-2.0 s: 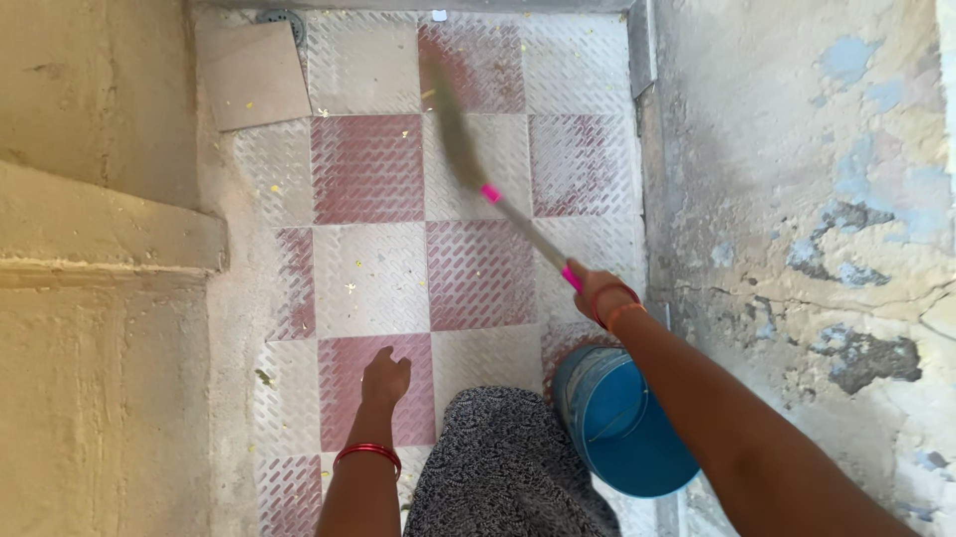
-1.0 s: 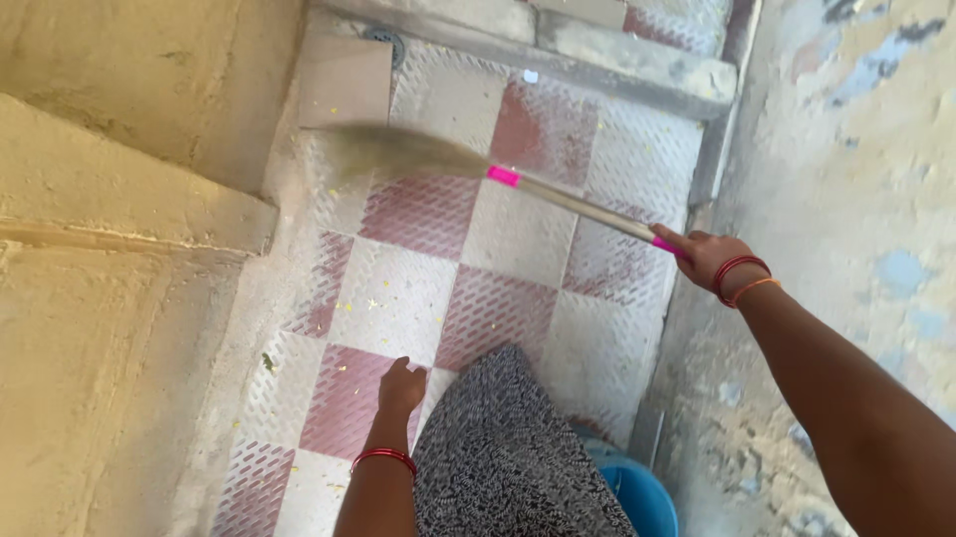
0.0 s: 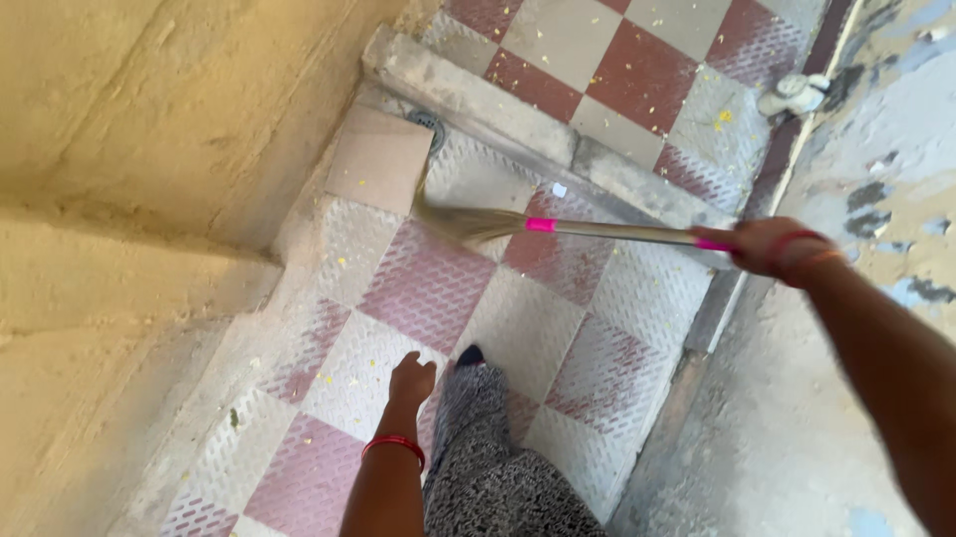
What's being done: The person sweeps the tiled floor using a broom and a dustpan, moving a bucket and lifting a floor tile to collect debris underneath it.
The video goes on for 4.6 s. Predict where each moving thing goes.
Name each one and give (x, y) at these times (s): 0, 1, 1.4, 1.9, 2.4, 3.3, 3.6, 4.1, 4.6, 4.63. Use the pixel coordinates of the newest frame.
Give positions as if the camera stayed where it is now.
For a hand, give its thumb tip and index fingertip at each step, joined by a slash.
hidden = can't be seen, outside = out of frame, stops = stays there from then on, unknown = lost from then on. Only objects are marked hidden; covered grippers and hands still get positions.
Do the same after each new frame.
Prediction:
grass broom with pink and silver handle: (541, 225) (666, 329) (689, 335) (665, 377) (680, 393) (712, 361) (790, 371) (777, 392) (763, 411) (752, 405)
left hand: (432, 363)/(415, 354) (490, 402)/(466, 394) (487, 460)/(462, 444) (495, 504)/(468, 482) (501, 468)/(474, 452) (651, 368)/(623, 349) (668, 373)/(640, 351) (675, 399)/(647, 376) (674, 446)/(649, 417) (673, 446)/(647, 417)
right hand: (732, 256)/(696, 236) (758, 421)/(745, 386) (796, 479)/(787, 433) (742, 516)/(737, 472) (746, 511)/(737, 477) (808, 504)/(794, 458) (805, 527)/(810, 496) (718, 510)/(719, 500) (707, 504)/(706, 496) (705, 499)/(703, 489)

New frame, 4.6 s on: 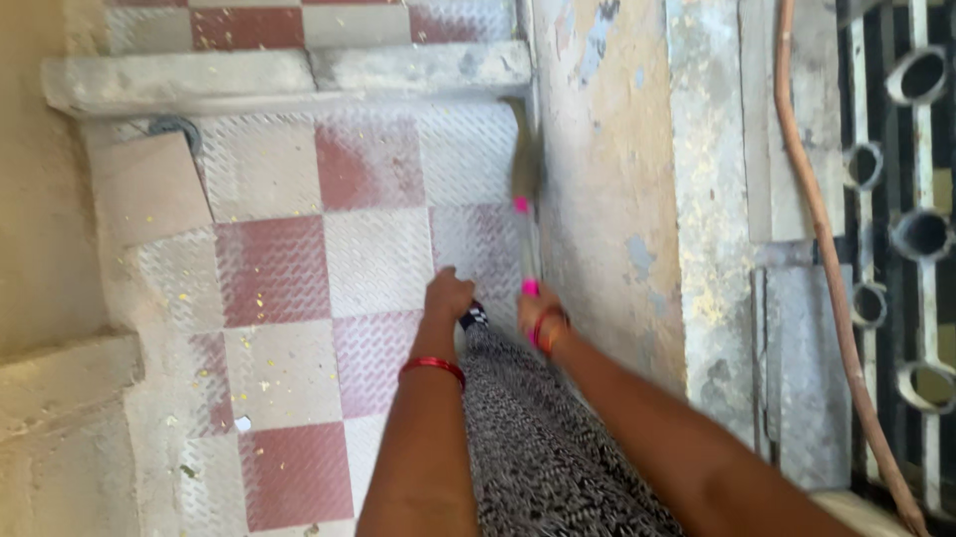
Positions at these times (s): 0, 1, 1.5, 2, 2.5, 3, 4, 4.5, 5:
grass broom with pink and silver handle: (521, 204) (359, 215) (295, 236) (233, 136) (230, 84) (140, 68) (248, 141) (272, 130) (264, 131)
left hand: (470, 279)/(449, 268) (388, 287)/(367, 283) (348, 286)/(329, 288) (287, 262)/(273, 270) (252, 214)/(252, 225) (259, 207)/(253, 221) (287, 135)/(285, 141) (229, 229)/(211, 246) (187, 192)/(186, 225)
right hand: (519, 305)/(521, 297) (507, 275)/(484, 246) (465, 229)/(426, 217) (354, 134)/(333, 131) (378, 57)/(344, 47) outside (309, 119)/(288, 107) (314, 132)/(309, 119) (271, 137)/(265, 125)

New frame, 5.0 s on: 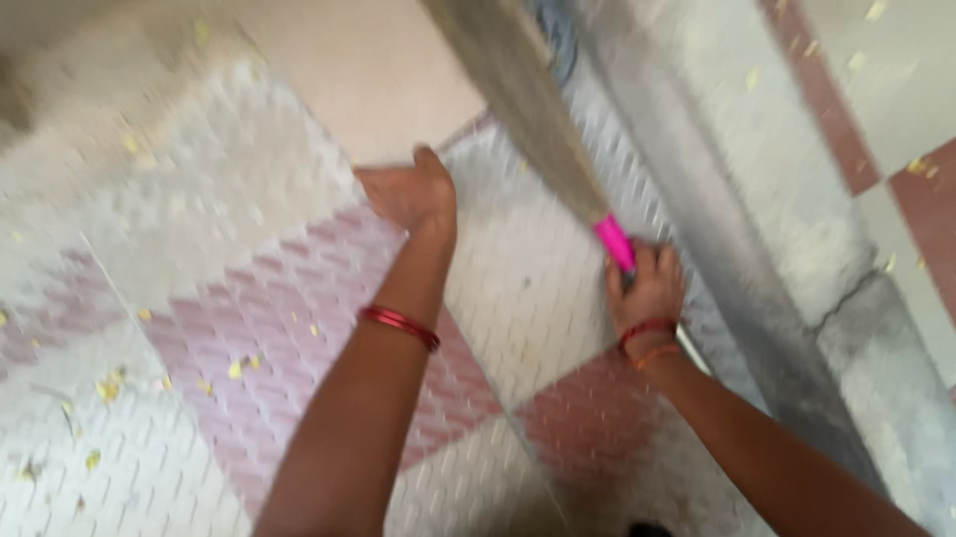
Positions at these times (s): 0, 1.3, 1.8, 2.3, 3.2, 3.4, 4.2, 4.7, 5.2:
grass broom with pink and silver handle: (614, 243) (613, 227) (627, 231) (632, 230) (653, 234) (632, 252) (621, 267) (575, 310) (582, 264)
square beige tile: (381, 75) (370, 60) (375, 65) (406, 50) (371, 48) (284, 42) (40, 345) outside (2, 302)
left hand: (421, 145)/(348, 167) (401, 112)/(364, 160) (383, 121)/(363, 177) (397, 124)/(390, 164) (345, 127)/(333, 113) (178, 89)/(177, 71) outside outside outside
right hand: (609, 261)/(628, 242) (610, 247)/(629, 219) (623, 248)/(644, 224) (629, 253)/(647, 205) (648, 257)/(664, 206) (632, 277)/(637, 224) (620, 297)/(621, 241) (591, 334)/(575, 282) (591, 287)/(584, 235)

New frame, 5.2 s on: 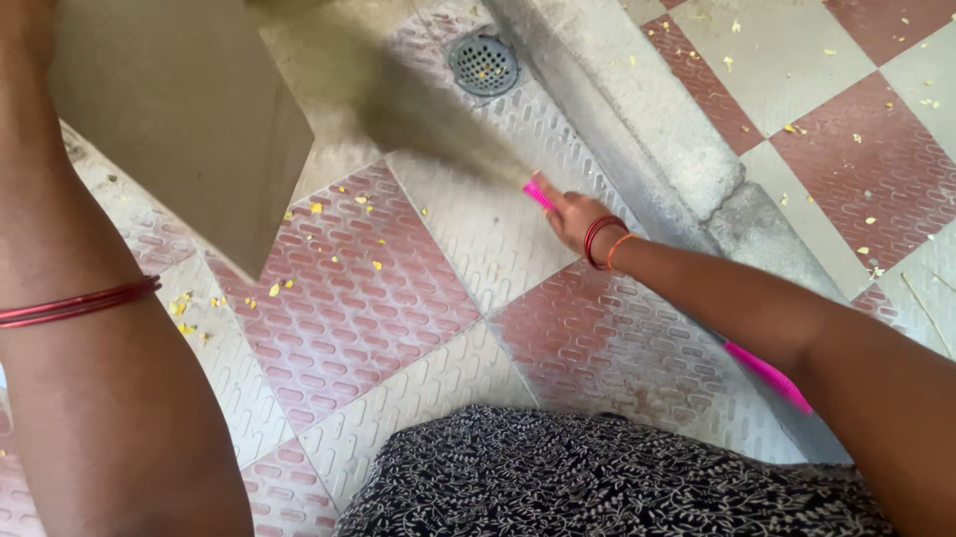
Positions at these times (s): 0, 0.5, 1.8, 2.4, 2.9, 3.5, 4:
grass broom with pink and silver handle: (539, 195) (555, 198) (534, 231) (540, 230) (541, 230) (539, 216) (553, 245)
square beige tile: (182, 119) (205, 59) outside outside outside stops
left hand: outside outside (386, 30)/(378, 24) (518, 69)/(498, 57) (516, 56)/(496, 66) (438, 159)/(419, 174) (466, 185)/(456, 197)
right hand: (548, 213)/(538, 172) (561, 221)/(554, 182) (538, 250)/(528, 215) (536, 251)/(521, 220) (535, 251)/(521, 218) (512, 214)/(520, 195) (569, 275)/(587, 238)

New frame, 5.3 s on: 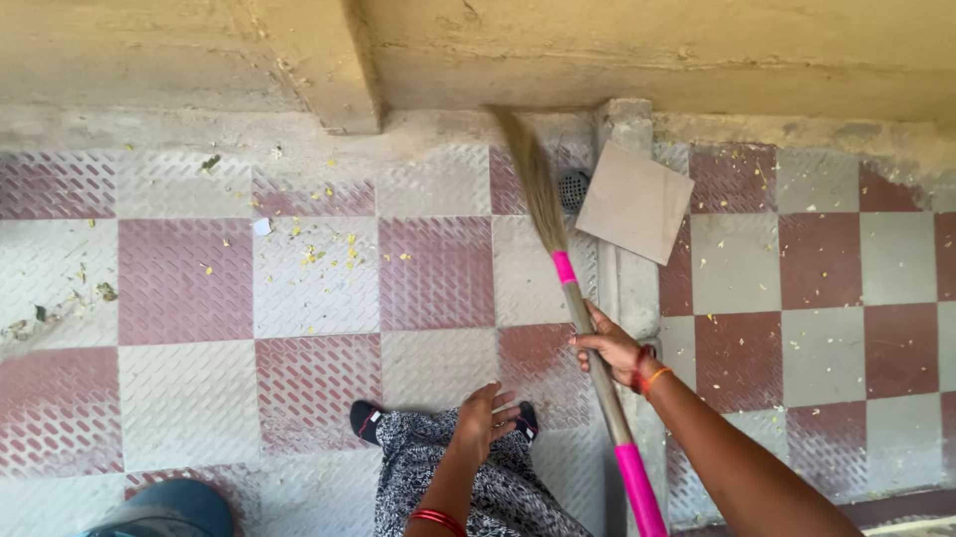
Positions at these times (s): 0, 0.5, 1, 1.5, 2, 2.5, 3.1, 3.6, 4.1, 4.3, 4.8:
grass broom with pink and silver handle: (563, 267) (471, 264) (552, 255) (427, 246) (476, 330) (324, 283) (298, 284) (287, 240) (246, 165) (218, 163) (163, 160)
left hand: (493, 384)/(498, 385) (389, 393)/(395, 392) (345, 385)/(352, 386) (332, 397)/(327, 395) (321, 393)/(316, 393) (331, 399)/(329, 400) (309, 406)/(306, 407) (264, 416)/(265, 418) (327, 363)/(330, 370) (351, 323)/(355, 329) (346, 368)/(347, 374)
right hand: (571, 333)/(570, 299) (481, 350)/(485, 325) (569, 365)/(598, 320) (435, 354)/(451, 305) (543, 443)/(546, 398) (406, 421)/(414, 370) (403, 391)/(398, 346) (391, 319)/(383, 279) (367, 191)/(344, 164) (372, 176)/(339, 153) (328, 179)/(303, 152)

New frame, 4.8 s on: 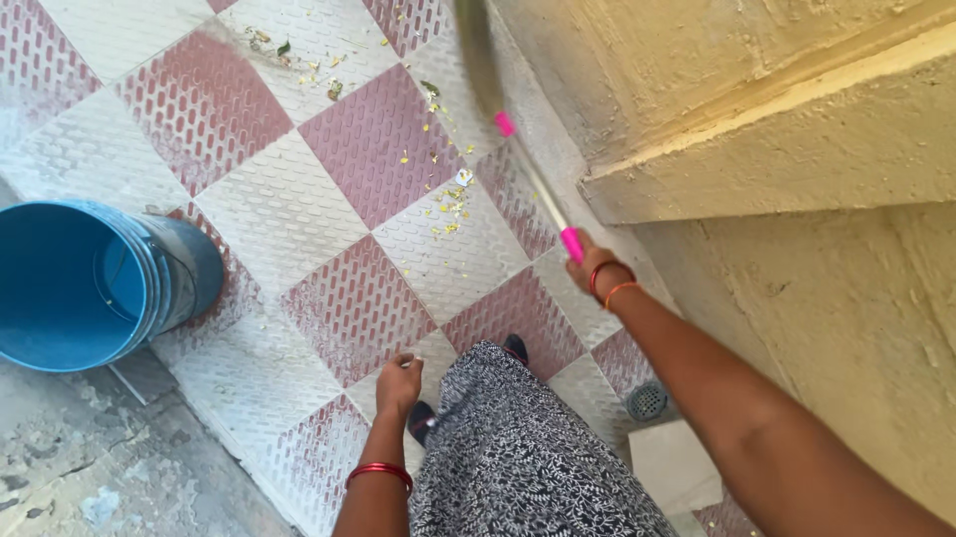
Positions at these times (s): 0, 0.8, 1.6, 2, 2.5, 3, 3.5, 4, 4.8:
grass broom with pink and silver handle: (505, 124) (478, 260) (461, 341) (434, 285) (567, 415) (462, 274) (391, 272) (306, 288) (191, 177)
left hand: (419, 359)/(410, 357) (384, 411)/(375, 405) (397, 445)/(387, 438) (412, 461)/(401, 452) (401, 485)/(391, 474) (387, 464)/(377, 454) (345, 435)/(338, 428) (330, 419)/(324, 416) (306, 355)/(303, 357)
right hand: (571, 261)/(578, 224) (519, 398)/(525, 360) (500, 474)/(502, 441) (487, 432)/(497, 388) (709, 508)/(718, 495) (605, 384)/(583, 357) (511, 366)/(496, 336) (442, 366)/(426, 338) (307, 277)/(309, 242)

